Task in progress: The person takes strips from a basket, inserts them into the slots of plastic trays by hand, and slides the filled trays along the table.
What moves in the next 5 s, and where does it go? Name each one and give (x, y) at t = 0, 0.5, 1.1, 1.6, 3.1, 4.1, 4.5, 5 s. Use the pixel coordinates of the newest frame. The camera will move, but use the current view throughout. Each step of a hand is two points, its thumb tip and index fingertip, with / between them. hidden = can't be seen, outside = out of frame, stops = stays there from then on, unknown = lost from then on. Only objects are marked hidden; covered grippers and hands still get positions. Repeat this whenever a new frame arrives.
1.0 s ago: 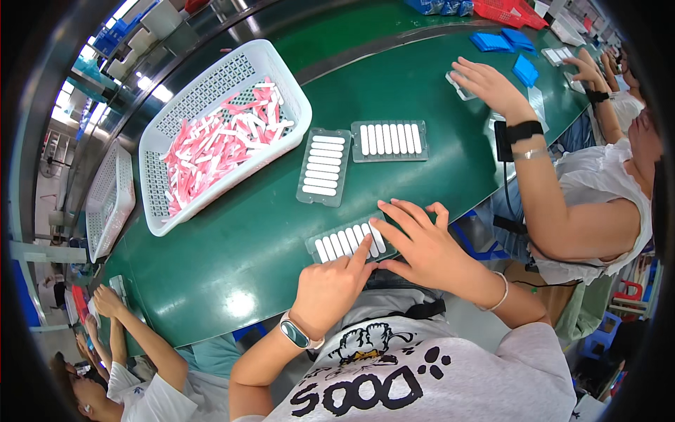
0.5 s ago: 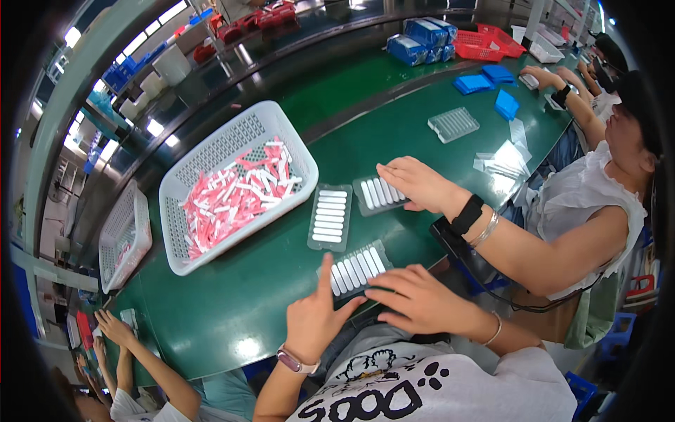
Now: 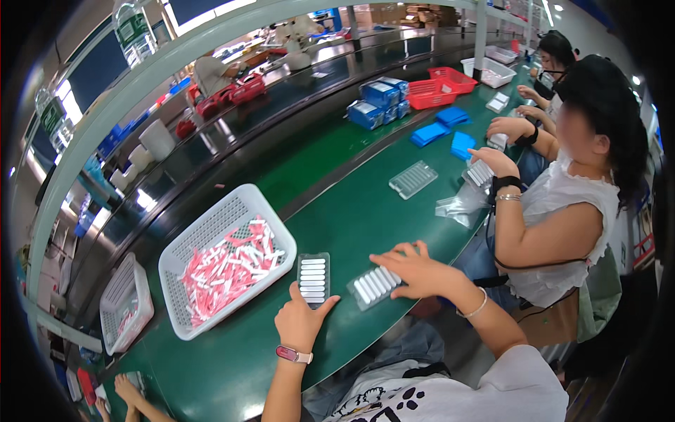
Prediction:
clear plastic tray filled with white strips: (376, 285) (399, 218) stops
clear plastic tray filled with white strips: (312, 280) (357, 262) (360, 257) stops
clear slotted plastic tray: (412, 179) (403, 183) (345, 279) hidden (330, 324) stops
bunch of pink and white strips: hidden hidden hidden (336, 339) (333, 335) (342, 334) (338, 366) (334, 366)
left hand: (334, 300)/(295, 288) (361, 284)/(335, 255) (287, 329)/(295, 311) (320, 320)/(342, 313) (333, 337)/(341, 334) (339, 344)/(350, 336) (337, 355)/(342, 334) (303, 347)/(323, 331)
right hand: (395, 294)/(374, 257) (407, 200)/(383, 177) (373, 280)/(345, 257) (348, 329)/(338, 312) (365, 322)/(362, 315) (360, 324)/(348, 317) (343, 305)/(344, 301) (345, 354)/(335, 346)

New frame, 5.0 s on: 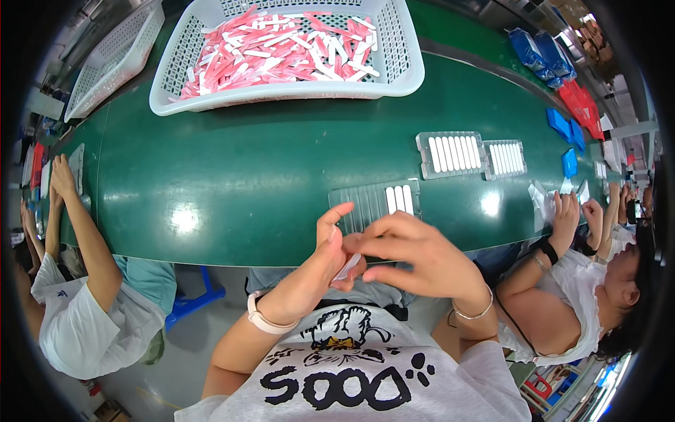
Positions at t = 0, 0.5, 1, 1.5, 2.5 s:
bunch of pink and white strips: (347, 267) (373, 254) (362, 246) (343, 221) hidden
pink and white strip: hidden (381, 249) (382, 248) (382, 205) (384, 213)
pink and white strip: hidden hidden (362, 246) (343, 221) (374, 209)
left hand: (333, 221)/(354, 205) (370, 267)/(378, 263) (370, 262)/(361, 266) (339, 229)/(349, 227) (292, 198)/(289, 176)
right hand: (373, 261)/(369, 243) (400, 243)/(394, 236) (396, 246)/(387, 234) (388, 240)/(387, 218) (375, 200)/(380, 187)

